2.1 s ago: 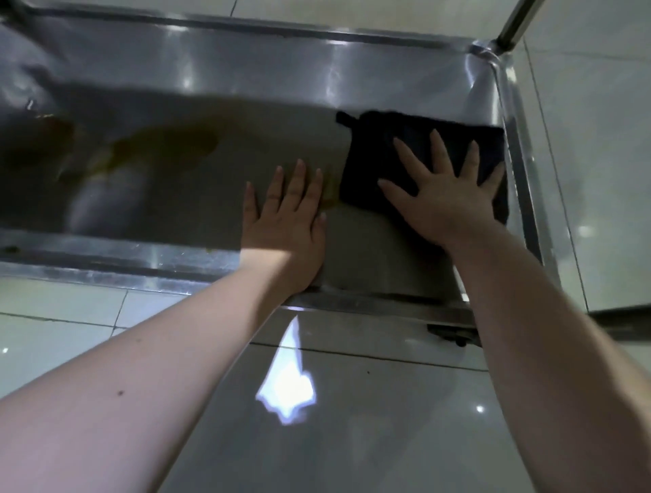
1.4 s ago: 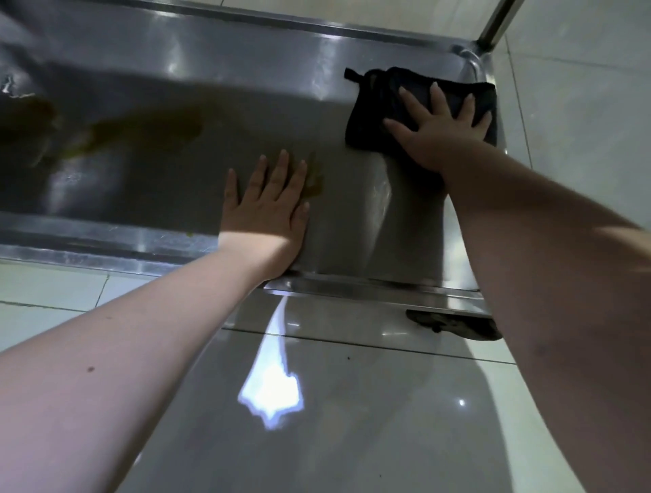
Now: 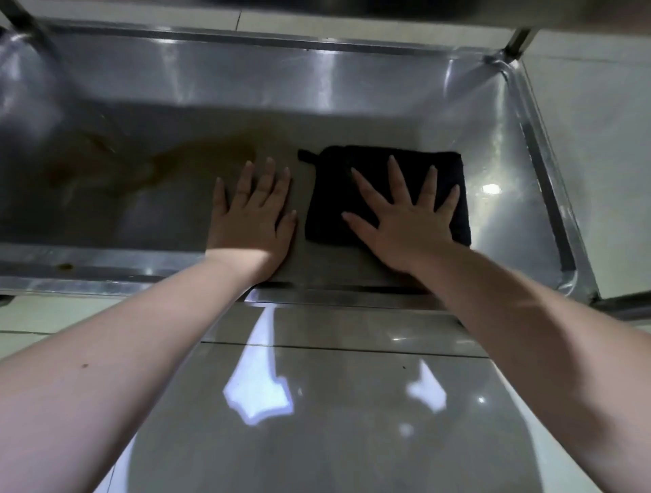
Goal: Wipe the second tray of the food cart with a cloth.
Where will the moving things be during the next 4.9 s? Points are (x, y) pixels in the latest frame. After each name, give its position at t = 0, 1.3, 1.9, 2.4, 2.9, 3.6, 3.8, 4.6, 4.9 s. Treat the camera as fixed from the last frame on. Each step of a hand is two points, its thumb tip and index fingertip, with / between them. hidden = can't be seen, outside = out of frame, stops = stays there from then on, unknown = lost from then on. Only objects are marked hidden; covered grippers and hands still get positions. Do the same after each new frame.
black folded cloth: (388, 196) (377, 162) (335, 229) (316, 226) (250, 225) (249, 125) (233, 163) (250, 136) (144, 227)
left hand: (290, 205)/(284, 165) (289, 204)/(282, 160) (265, 203)/(266, 158) (363, 239)/(358, 192) (296, 238)/(297, 190) (298, 130)/(284, 94) (282, 175)/(270, 136) (292, 149)/(279, 113) (196, 248)/(186, 196)
right hand: (346, 212)/(359, 167) (344, 180)/(354, 141) (280, 257)/(285, 207) (405, 237)/(404, 203) (370, 210)/(372, 170) (320, 198)/(322, 162) (321, 198)/(323, 163) (295, 215)/(310, 170) (297, 215)/(307, 171)

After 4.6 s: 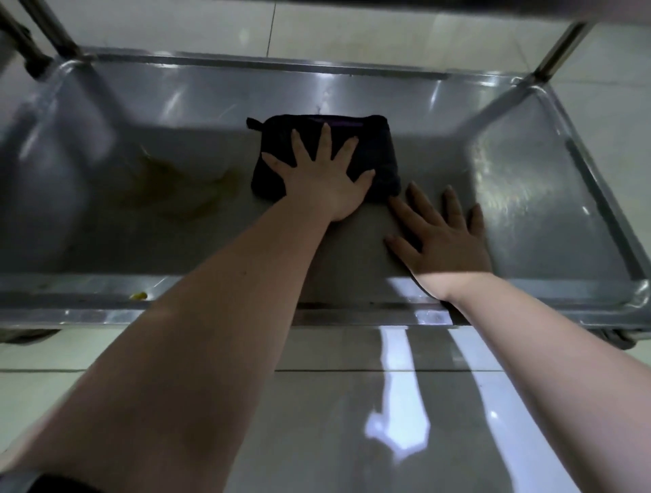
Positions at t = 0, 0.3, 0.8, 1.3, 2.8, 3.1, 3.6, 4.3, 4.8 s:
black folded cloth: (325, 159) (243, 253) (169, 255) (231, 140) (129, 247) (64, 258) (96, 195) (16, 268) (37, 221)
left hand: (373, 170)/(352, 136) (297, 273)/(280, 220) (224, 266)/(205, 214) (279, 151)/(269, 117) (182, 267)/(181, 213) (119, 279)/(114, 226) (141, 202)/(138, 162) (72, 291)/(73, 233) (88, 235)/(85, 185)
right hand: (389, 235)/(392, 191) (388, 235)/(390, 192) (287, 237)/(289, 196) (287, 237)/(289, 193) (273, 222)/(277, 180) (199, 229)/(201, 190) (174, 261)/(185, 212) (168, 259)/(179, 207) (141, 271)/(148, 215)

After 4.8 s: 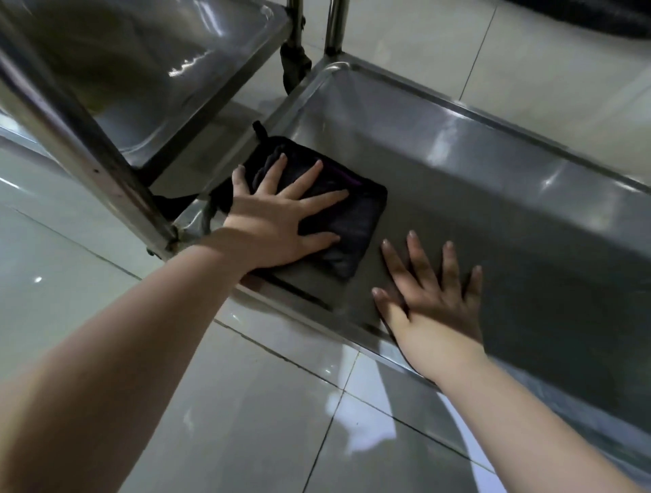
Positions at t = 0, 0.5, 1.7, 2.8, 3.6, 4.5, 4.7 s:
black folded cloth: (300, 203) (313, 190) (421, 207) (360, 261) (616, 381) outside outside
left hand: (337, 234)/(345, 187) (351, 222)/(352, 175) (471, 242)/(471, 198) (402, 315)/(402, 251) outside (619, 386)/(616, 336) (620, 391)/(619, 339)
right hand: (381, 292)/(389, 237) (380, 288)/(392, 239) (475, 313)/(498, 272) (558, 355)/(558, 308) outside outside outside

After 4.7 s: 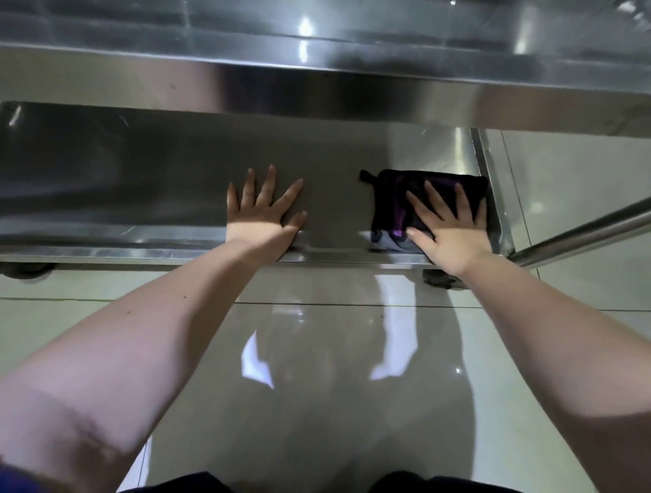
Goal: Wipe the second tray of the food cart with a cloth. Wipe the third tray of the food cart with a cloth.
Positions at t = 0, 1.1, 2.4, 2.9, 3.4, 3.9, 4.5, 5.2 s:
black folded cloth: (433, 211) (354, 221) outside hidden hidden hidden hidden hidden
left hand: (301, 212)/(298, 179) (288, 201)/(294, 172) (602, 457)/outside unknown
right hand: (408, 230)/(411, 193) (340, 215)/(342, 188) outside unknown

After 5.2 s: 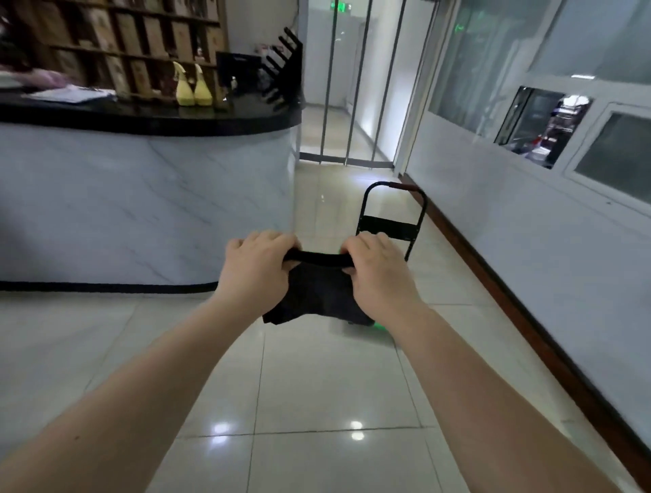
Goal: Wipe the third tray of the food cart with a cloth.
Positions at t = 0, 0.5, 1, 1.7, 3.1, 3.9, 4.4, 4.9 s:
black folded cloth: (319, 288) (187, 240) (71, 225) outside outside outside outside outside
left hand: (288, 253)/(296, 246) (155, 236)/(158, 236) (37, 227)/(36, 225) outside outside outside outside outside
right hand: (355, 267)/(350, 258) (214, 230)/(200, 223) (90, 209)/(75, 207) outside outside outside outside outside

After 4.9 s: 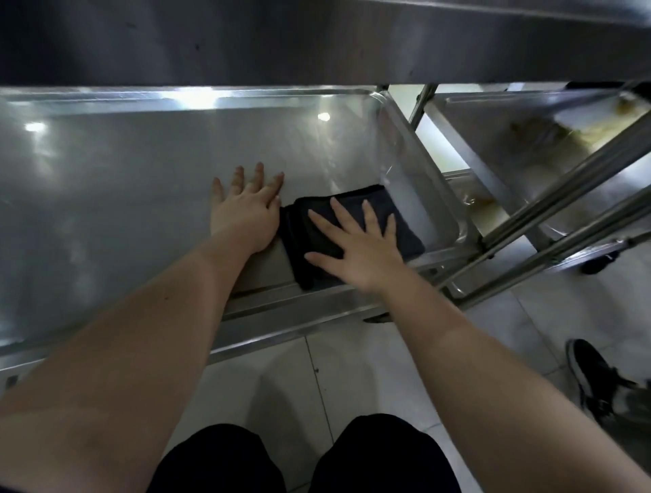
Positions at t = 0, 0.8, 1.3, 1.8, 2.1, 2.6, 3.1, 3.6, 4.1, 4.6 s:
black folded cloth: (348, 237) (432, 227) (386, 165) (418, 217) (418, 218) (312, 238) (303, 242) (256, 248) (149, 232) (114, 269)
left hand: (275, 195)/(278, 169) (280, 194)/(282, 168) (283, 195)/(285, 169) (281, 193)/(282, 168) (211, 202)/(211, 173) (207, 201)/(210, 173) (207, 198)/(213, 172) (287, 233)/(290, 200) (217, 219)/(185, 182) (183, 258)/(152, 212)
right hand: (308, 255)/(313, 211) (393, 236)/(404, 202) (347, 167)/(357, 145) (379, 227)/(384, 193) (381, 227)/(384, 189) (269, 261)/(279, 209) (248, 252)/(273, 205) (311, 213)/(315, 190) (283, 236)/(292, 202) (262, 243)/(275, 209)

